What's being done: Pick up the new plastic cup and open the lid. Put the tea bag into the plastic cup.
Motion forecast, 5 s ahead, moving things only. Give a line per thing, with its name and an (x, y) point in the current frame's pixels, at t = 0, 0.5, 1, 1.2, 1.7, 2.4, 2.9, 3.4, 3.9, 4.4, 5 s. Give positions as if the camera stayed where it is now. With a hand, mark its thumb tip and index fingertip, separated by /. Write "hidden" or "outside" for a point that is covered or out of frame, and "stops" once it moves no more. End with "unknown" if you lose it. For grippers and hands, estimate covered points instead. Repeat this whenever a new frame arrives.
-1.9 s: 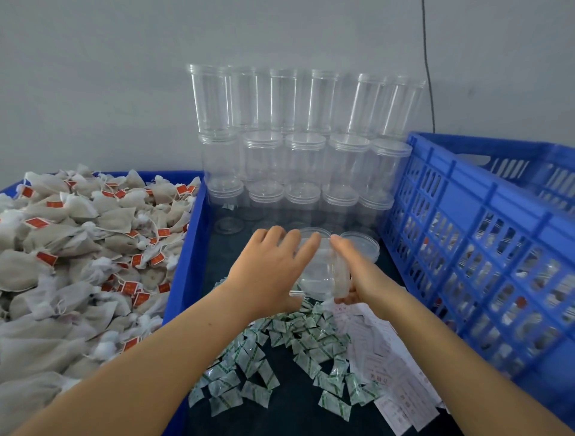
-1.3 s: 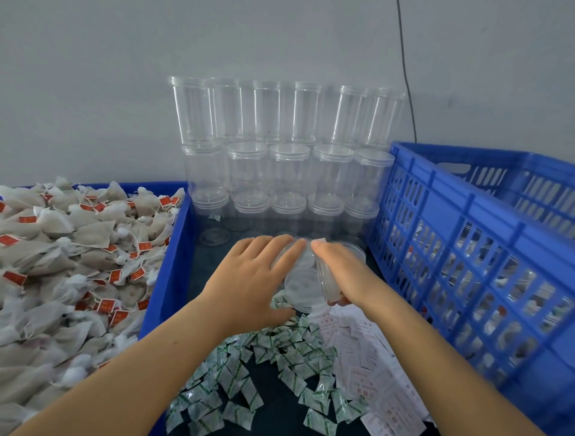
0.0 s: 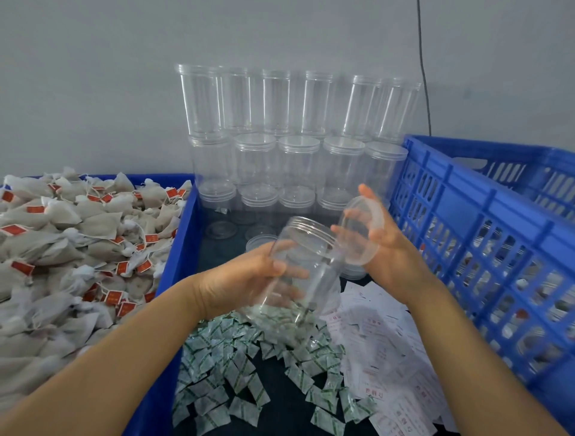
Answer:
clear plastic cup: (295, 280) (267, 243) (280, 248) (284, 253) (268, 273) (221, 336) (220, 337) (217, 340) (217, 348) (219, 341) (221, 352)
clear plastic lid: (360, 230) (358, 242) (352, 245) stops
white tea bag with red tag: hidden hidden hidden hidden hidden hidden hidden hidden (219, 283) (225, 319) (215, 375)
left hand: (294, 283)/(303, 246) (283, 260)/(256, 207) (293, 270)/(266, 212) (293, 275)/(270, 217) (248, 300)/(259, 239) (57, 322)/(65, 319) (31, 332)/(43, 328) (97, 276)/(64, 297) (213, 270)/(210, 279) (209, 294)/(209, 305) (224, 321)/(220, 333)
right hand: (359, 236)/(353, 188) (344, 242)/(375, 236) (339, 247)/(377, 231) (324, 231)/(350, 210) (247, 299)/(275, 247) (199, 381)/(233, 299) (199, 380)/(232, 298) (196, 388)/(227, 299) (193, 386)/(227, 301) (194, 380)/(226, 296) (193, 389)/(226, 294)

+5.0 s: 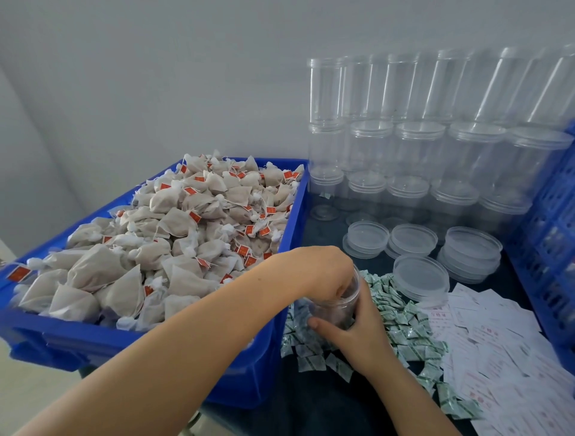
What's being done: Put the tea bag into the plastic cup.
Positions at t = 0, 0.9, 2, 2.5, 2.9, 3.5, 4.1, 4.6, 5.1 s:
white tea bag with red tag: hidden hidden (228, 232) (245, 224) (314, 228) (338, 276) (335, 293) (330, 296) (331, 296)
left hand: (331, 283)/(330, 289) (224, 236)/(221, 225) (229, 233)/(220, 243) (252, 209)/(237, 224) (325, 212)/(320, 215) (334, 261)/(342, 259) (341, 263)/(343, 260) (249, 235)/(247, 229) (216, 259)/(220, 252)
right hand: (307, 326)/(336, 261) (305, 324)/(340, 263) (306, 324)/(340, 267) (303, 322)/(339, 269) (302, 322)/(338, 270) (305, 321)/(326, 274) (306, 321)/(331, 261) (306, 325)/(336, 266) (305, 325)/(334, 268)

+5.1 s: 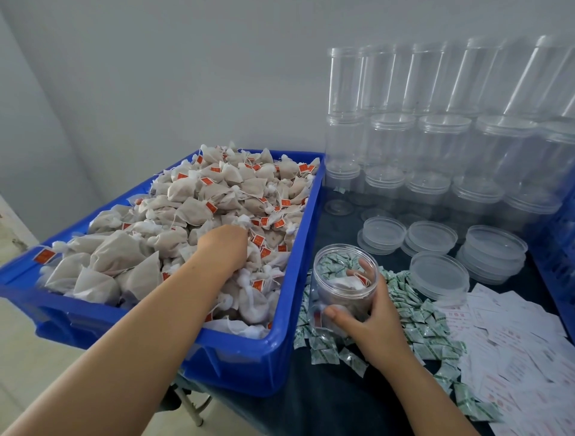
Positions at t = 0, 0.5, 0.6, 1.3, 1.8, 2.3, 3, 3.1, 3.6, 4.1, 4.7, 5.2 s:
white tea bag with red tag: hidden (245, 224) (250, 231) (287, 208) (361, 234) (360, 276) (352, 303) stops
white tea bag with red tag: hidden hidden hidden hidden hidden hidden hidden hidden hidden hidden (262, 240) (291, 211)
left hand: (231, 250)/(235, 242) (237, 244)/(239, 241) (239, 241)/(245, 240) (285, 207)/(290, 206) (356, 232)/(362, 224) (358, 269)/(361, 265) (320, 221)/(327, 208) (300, 213)/(305, 201) (248, 253)/(265, 237) (243, 257)/(256, 249) (254, 235)/(256, 238) (292, 201)/(286, 209)

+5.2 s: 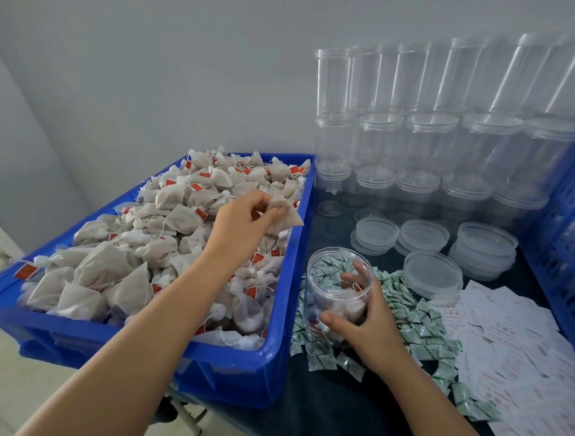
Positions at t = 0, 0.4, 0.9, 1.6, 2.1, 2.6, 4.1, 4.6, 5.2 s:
white tea bag with red tag: (283, 216) (338, 226) (344, 267) (340, 289) stops
white tea bag with red tag: hidden hidden hidden hidden hidden hidden (296, 208) (352, 212) (344, 259)
left hand: (283, 205)/(278, 214) (339, 215)/(338, 215) (348, 257)/(339, 258) (338, 240)/(333, 245) (267, 245)/(267, 238) (277, 267)/(274, 256) (300, 208)/(303, 210) (352, 212)/(358, 207) (344, 258)/(348, 252)

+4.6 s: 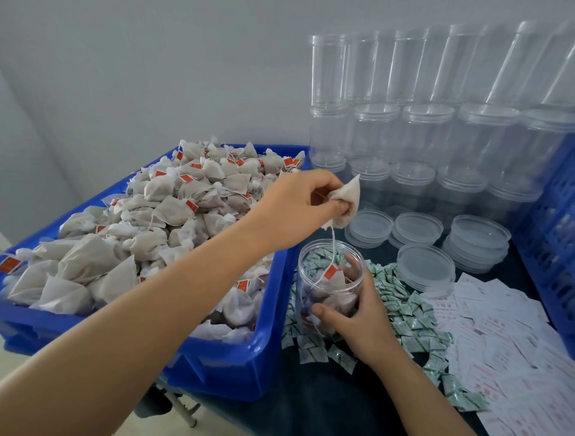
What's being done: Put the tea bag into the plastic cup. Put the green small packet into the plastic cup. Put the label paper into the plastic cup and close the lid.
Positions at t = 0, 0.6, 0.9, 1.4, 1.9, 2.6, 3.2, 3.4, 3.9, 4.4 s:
clear plastic cup: (329, 285) (329, 287) (328, 288) (347, 280) (434, 310) (441, 325) (441, 331) (441, 333) (521, 357) outside
white tea bag with red tag: (344, 203) (336, 252) (335, 269) (349, 260) (434, 289) (442, 304) (443, 324) (448, 329) (521, 330) outside
small green packet: hidden hidden hidden hidden hidden (370, 259) (454, 311) (451, 320) hidden hidden
left hand: (344, 204)/(350, 198) (335, 250)/(341, 245) (338, 252)/(340, 251) (328, 223)/(339, 219) (352, 304)/(351, 288) (368, 260)/(373, 259) (450, 287)/(450, 291) (460, 298)/(445, 298) (454, 285)/(452, 281) (494, 343)/(485, 337)
right hand: (309, 315)/(339, 254) (308, 312)/(335, 252) (308, 312)/(332, 257) (318, 300)/(349, 256) (402, 344)/(447, 277) (409, 360)/(446, 291) (409, 354)/(444, 289) (409, 354)/(442, 294) (482, 387)/(522, 312) outside

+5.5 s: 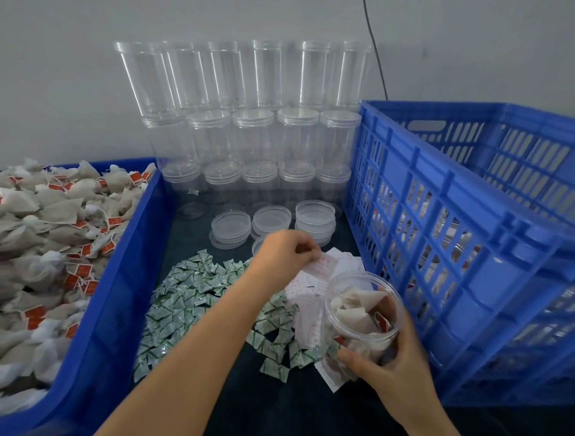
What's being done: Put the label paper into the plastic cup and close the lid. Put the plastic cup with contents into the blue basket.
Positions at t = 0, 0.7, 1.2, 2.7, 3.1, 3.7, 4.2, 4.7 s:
clear plastic cup: (359, 324) (356, 323) (353, 324) hidden (508, 100) (476, 201) hidden hidden
white label paper with red print: (321, 265) (360, 307) (353, 314) hidden (491, 96) hidden hidden hidden
left hand: (318, 252)/(321, 253) (348, 281)/(358, 287) (346, 289)/(351, 287) (393, 229)/(366, 176) (376, 197)/(369, 174) (370, 193)/(365, 176) (348, 199)/(345, 187) (238, 204)/(238, 197)
right hand: (333, 368)/(362, 294) (326, 361)/(359, 285) (321, 360)/(356, 283) unknown

